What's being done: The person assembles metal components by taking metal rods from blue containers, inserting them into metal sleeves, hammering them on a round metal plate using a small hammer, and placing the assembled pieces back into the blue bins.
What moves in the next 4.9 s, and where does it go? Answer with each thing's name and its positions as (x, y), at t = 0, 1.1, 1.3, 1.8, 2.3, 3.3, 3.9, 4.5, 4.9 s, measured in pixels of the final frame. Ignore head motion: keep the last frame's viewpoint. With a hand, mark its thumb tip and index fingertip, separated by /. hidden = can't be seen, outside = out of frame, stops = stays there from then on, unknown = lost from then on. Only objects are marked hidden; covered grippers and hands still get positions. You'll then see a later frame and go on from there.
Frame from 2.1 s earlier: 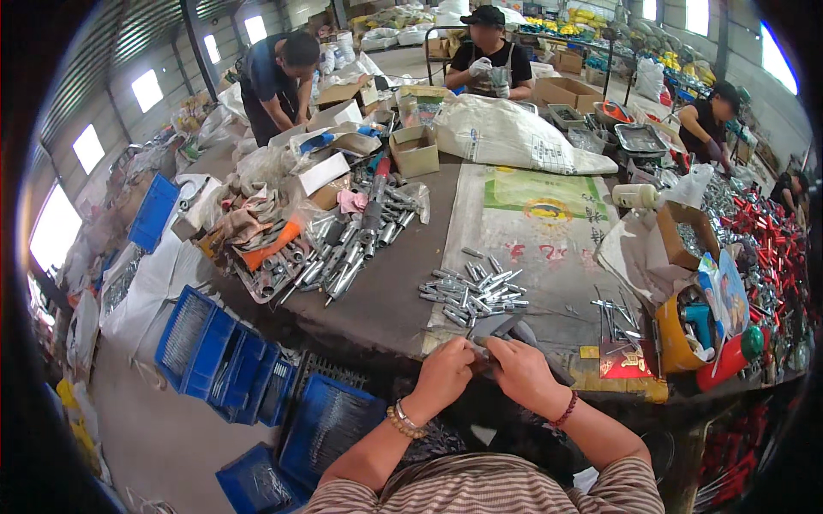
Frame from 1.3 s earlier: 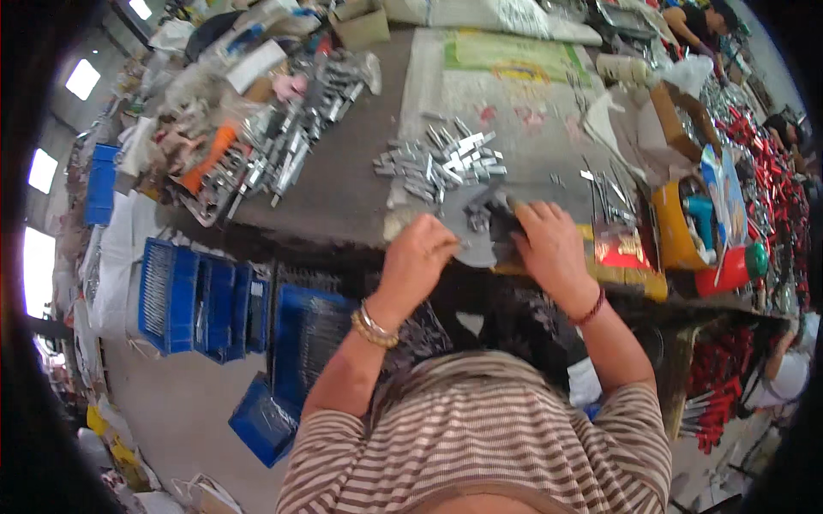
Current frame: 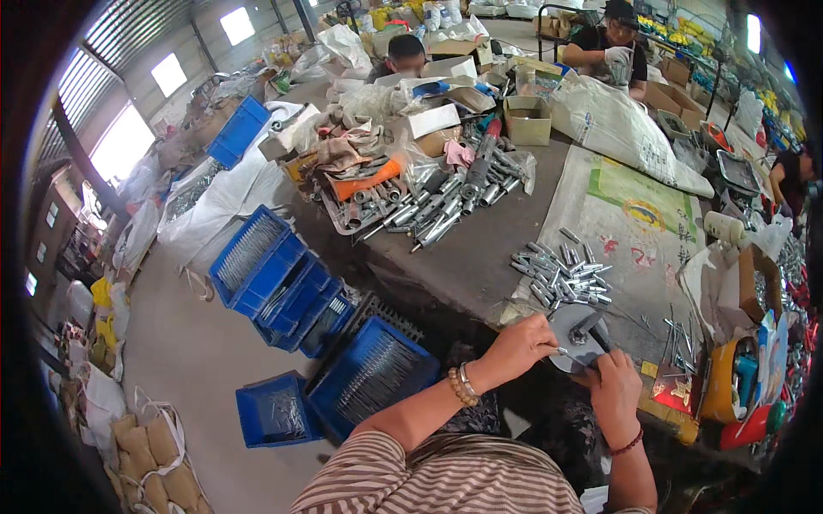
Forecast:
chrome metal sleeve: (557, 350) (487, 333) (370, 360) hidden hidden hidden hidden hidden hidden
thin metal rod: (579, 361) (488, 372) (385, 381) hidden hidden hidden hidden hidden hidden
chrome metal sleeve: hidden hidden hidden hidden hidden (520, 291) (549, 344) stops
left hand: (552, 353)/(551, 346) (485, 348)/(472, 325) (380, 366)/(366, 356) (337, 395)/(332, 392) (340, 390)/(339, 392) (522, 300)/(520, 291) (545, 348)/(547, 336) stops
right hand: (591, 375)/(599, 366) (533, 397)/(535, 373) (531, 401)/(531, 380) (524, 405)/(522, 389) (520, 410)/(518, 396) (618, 396)/(624, 382) (659, 367)/(659, 349) (588, 367)/(590, 358) (584, 363)/(584, 356)

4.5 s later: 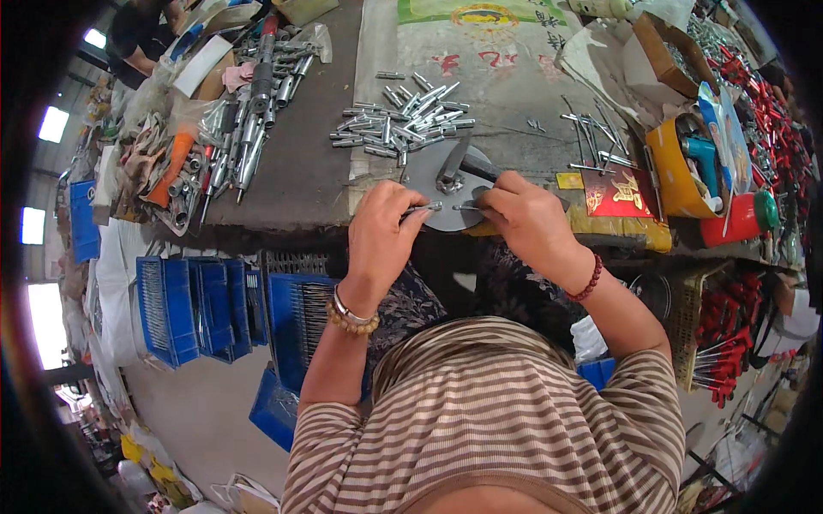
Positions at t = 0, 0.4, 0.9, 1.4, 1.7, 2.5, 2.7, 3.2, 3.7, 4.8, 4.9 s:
small dark hammer: (485, 171) (485, 171) (485, 171) (485, 171) (485, 171) (485, 171) (485, 171) (479, 191) (470, 204) (488, 178) (488, 178)
thin metal rod: (471, 208) (460, 207) (453, 210) (466, 209) (479, 207) (451, 210) (463, 208) (472, 209) (458, 214) (454, 246) (450, 249)
right hand: (493, 215)/(490, 204) (486, 213)/(480, 206) (475, 219)/(470, 209) (537, 125)/(541, 116) (540, 130)/(543, 124) (456, 214)/(454, 203) (478, 201)/(469, 182) (509, 216)/(492, 198) (504, 225)/(480, 205) (462, 270)/(463, 254) (459, 273)/(458, 257)

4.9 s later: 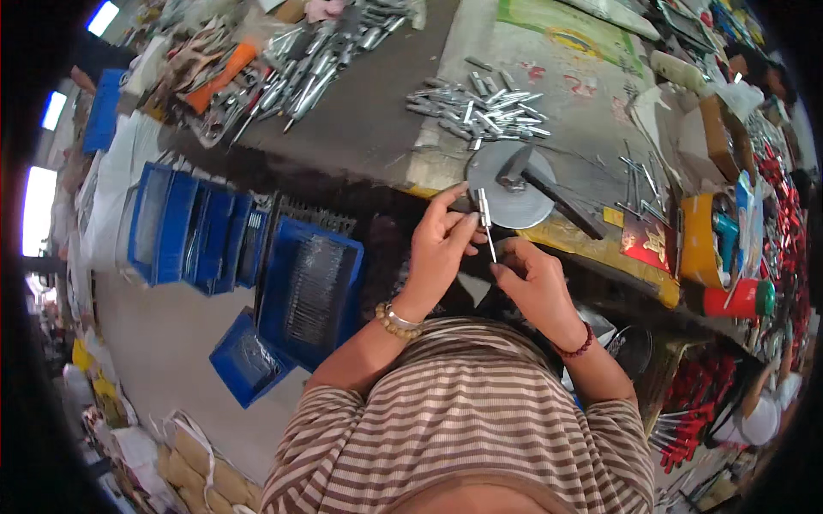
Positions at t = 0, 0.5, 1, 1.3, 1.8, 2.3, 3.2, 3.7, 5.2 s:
chrome metal sleeve: (484, 207) (352, 238) hidden hidden hidden hidden hidden hidden hidden
thin metal rod: (491, 245) (375, 274) hidden hidden hidden hidden hidden hidden hidden
chrome metal sleeve: hidden hidden hidden hidden hidden (430, 113) (480, 202) (482, 203) (487, 207)
left hand: (474, 217)/(467, 187) (363, 249)/(345, 234) (290, 319)/(283, 321) (284, 320)/(284, 320) (257, 271)/(260, 278) (427, 124)/(426, 109) (483, 209)/(477, 197) (475, 207)/(480, 196) (477, 207)/(487, 196)
right hand: (494, 271)/(496, 255) (465, 279)/(457, 251) (468, 284)/(460, 268) (470, 287)/(463, 275) (450, 299)/(445, 283) (479, 291)/(478, 274) (591, 221)/(598, 214) (535, 226)/(534, 218) (597, 166)/(597, 163)

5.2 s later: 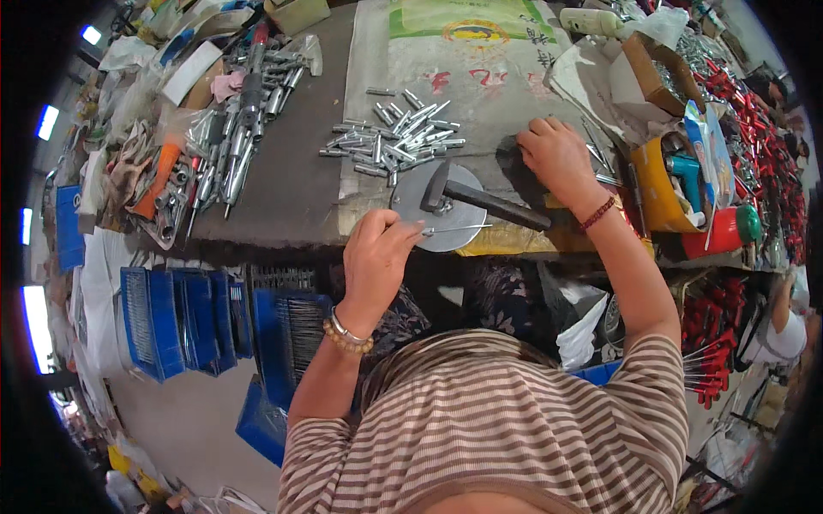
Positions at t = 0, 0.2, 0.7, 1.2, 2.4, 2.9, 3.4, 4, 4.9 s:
chrome metal sleeve: (422, 233) (426, 230) (426, 227) (426, 228) (420, 232) (420, 231) (335, 261) (290, 300) hidden
thin metal rod: (463, 227) (465, 226) (440, 228) (454, 227) (449, 234) (441, 266) (369, 291) hidden hidden
left hand: (413, 235)/(418, 223) (415, 235)/(418, 222) (419, 238)/(416, 228) (415, 236)/(416, 225) (403, 236)/(407, 222) (413, 245)/(395, 215) (344, 276)/(321, 259) (295, 298)/(285, 299) (360, 194)/(351, 176)
right hand: (527, 151)/(526, 147) (518, 156)/(519, 150) (447, 231)/(443, 224) (475, 216)/(464, 196) (476, 247)/(471, 236) (453, 290)/(454, 276) (467, 247)/(466, 229) (486, 230)/(483, 214) (465, 245)/(461, 238)

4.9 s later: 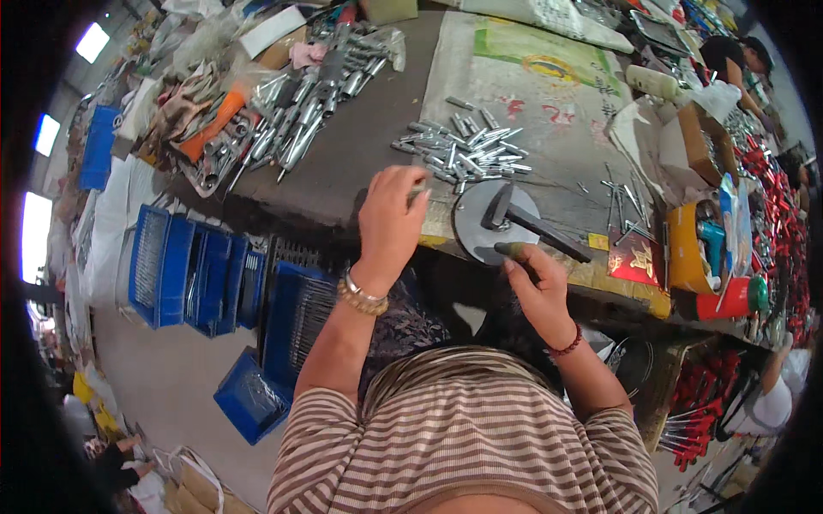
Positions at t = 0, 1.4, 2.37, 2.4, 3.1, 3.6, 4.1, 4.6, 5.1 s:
chrome metal sleeve: hidden (469, 236) (469, 241) (472, 241) (470, 242) (479, 243) (477, 238) (486, 222) (494, 233)
thin metal rod: hidden (515, 243) (489, 243) (489, 243) (506, 247) (513, 246) (496, 241) (501, 242) (506, 244)
left hand: (423, 193)/(420, 174) (466, 244)/(465, 231) (464, 244)/(469, 234) (464, 244)/(469, 235) (462, 245)/(466, 237) (467, 245)/(469, 239) (472, 243)/(469, 235) (477, 239)/(473, 239) (485, 236)/(484, 231)
right hand: (511, 264)/(508, 257) (536, 258)/(533, 246) (511, 257)/(513, 250) (509, 257)/(512, 250) (581, 190)/(591, 181) (531, 221)/(540, 207) (498, 244)/(497, 224) (512, 238)/(500, 223) (535, 230)/(533, 199)

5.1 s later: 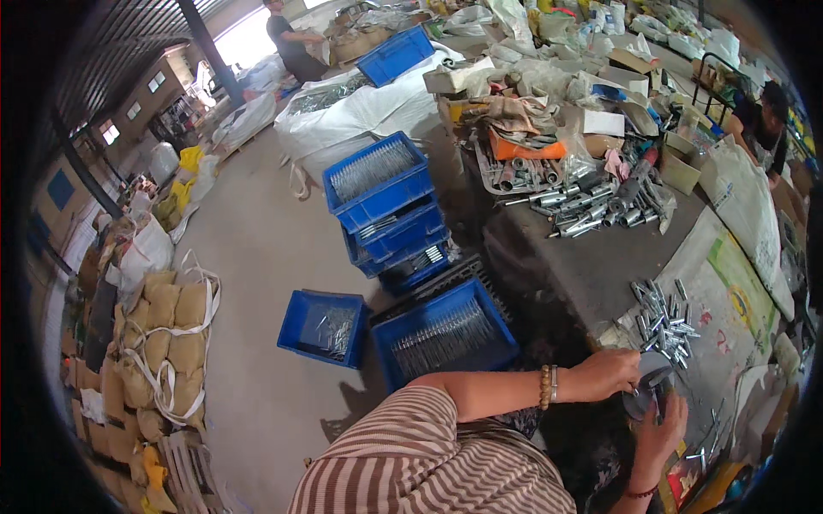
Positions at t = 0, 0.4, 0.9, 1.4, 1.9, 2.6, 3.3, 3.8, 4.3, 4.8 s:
small dark hammer: (660, 396) (665, 393) (636, 406) (662, 394) (661, 404) stops
chrome metal sleeve: (633, 388) (623, 382) (619, 384) (623, 387) (621, 387) (490, 322) hidden hidden hidden hidden
thin metal rod: (636, 400) (636, 402) (628, 404) (639, 407) (607, 416) (495, 350) hidden hidden hidden hidden
chrome metal sleeve: hidden hidden hidden hidden hidden hidden hidden hidden (644, 303) (630, 317)
left hand: (626, 386)/(629, 382) (614, 381)/(618, 377) (616, 381)/(625, 377) (615, 384)/(622, 378) (611, 389)/(618, 368) (497, 329)/(487, 316) (443, 290)/(439, 288) (637, 311)/(647, 296) (647, 315)/(646, 299) (631, 325)/(634, 310)
right hand: (653, 407)/(670, 385) (659, 410)/(672, 398) (633, 434)/(640, 411) (649, 417)/(659, 409) (596, 434)/(605, 427) (644, 418)/(652, 407) (634, 416)/(637, 406) (629, 415)/(630, 405) (627, 418)/(624, 417) (625, 413)/(626, 410)

